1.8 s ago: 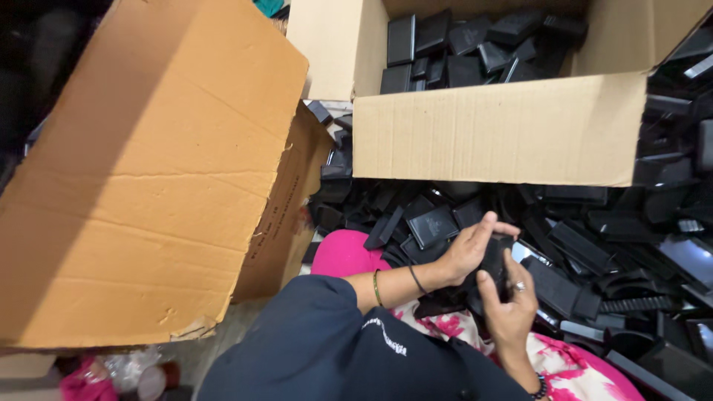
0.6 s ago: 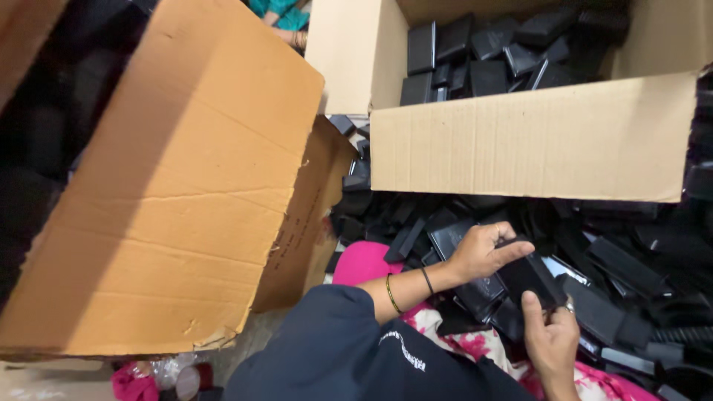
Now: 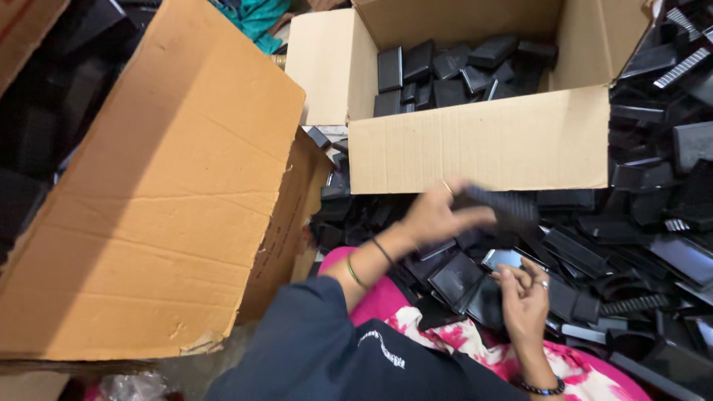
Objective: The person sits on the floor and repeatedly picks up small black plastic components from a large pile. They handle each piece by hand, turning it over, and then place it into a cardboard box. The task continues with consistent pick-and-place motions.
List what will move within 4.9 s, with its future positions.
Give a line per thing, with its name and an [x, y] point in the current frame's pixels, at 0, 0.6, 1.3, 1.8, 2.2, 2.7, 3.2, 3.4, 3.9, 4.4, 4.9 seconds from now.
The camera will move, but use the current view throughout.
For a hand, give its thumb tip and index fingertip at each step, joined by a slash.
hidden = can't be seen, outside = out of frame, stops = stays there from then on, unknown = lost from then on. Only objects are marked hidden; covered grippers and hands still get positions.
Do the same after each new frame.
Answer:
black plastic case: [498, 209] [451, 93] stops
open light-brown cardboard box: [474, 95] [474, 84] [473, 82] [473, 83] [473, 75] [475, 77] [474, 77] [473, 76] [476, 81] [474, 77] [474, 71]
left hand: [484, 217]/[479, 195] [454, 146]/[431, 116] [456, 132]/[434, 109] [456, 133]/[432, 110] [451, 134]/[427, 113] [453, 134]/[426, 113] [455, 133]/[428, 111] [453, 133]/[427, 114] [452, 137]/[423, 119] [455, 134]/[427, 115] [457, 133]/[428, 112]
right hand: [507, 275]/[520, 262] [478, 280]/[483, 272] [467, 290]/[474, 279] [466, 293]/[474, 281] [460, 290]/[467, 278] [460, 293]/[468, 281] [462, 294]/[469, 281] [462, 294]/[469, 282] [458, 302]/[465, 287] [462, 298]/[468, 283] [461, 295]/[469, 281]

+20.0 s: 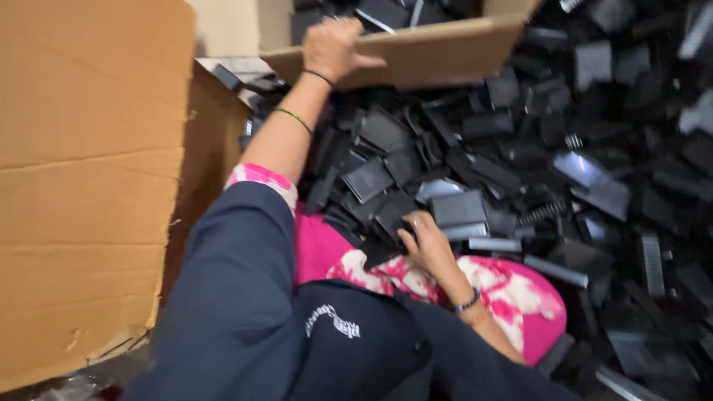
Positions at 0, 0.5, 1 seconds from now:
open light-brown cardboard box: [384, 28] [356, 33] [329, 38]
right hand: [401, 233]/[406, 220] [428, 214]/[436, 198] [444, 98]/[433, 76]

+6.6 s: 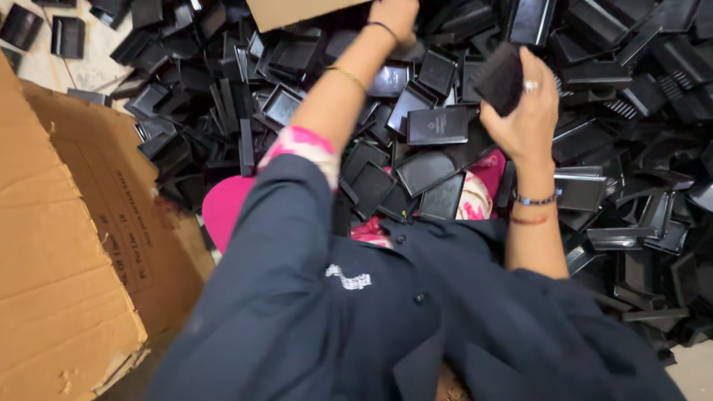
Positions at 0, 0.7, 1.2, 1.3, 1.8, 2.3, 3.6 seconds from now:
black plastic case half: [500, 79] [376, 157] [336, 191] [334, 185] [345, 178] hidden hidden
black plastic case half: hidden [341, 158] [326, 192] [327, 187] [342, 189] hidden hidden
left hand: [414, 32]/[414, 12] [349, 184]/[339, 131] [292, 175]/[321, 146] [295, 172]/[317, 141] [304, 166]/[314, 167] [251, 181]/[263, 170] [255, 152]/[288, 124]
right hand: [487, 103]/[522, 55] [369, 185]/[382, 145] [341, 213]/[343, 173] [339, 210]/[341, 172] [355, 208]/[357, 182] [353, 75]/[356, 65] [321, 180]/[322, 149]

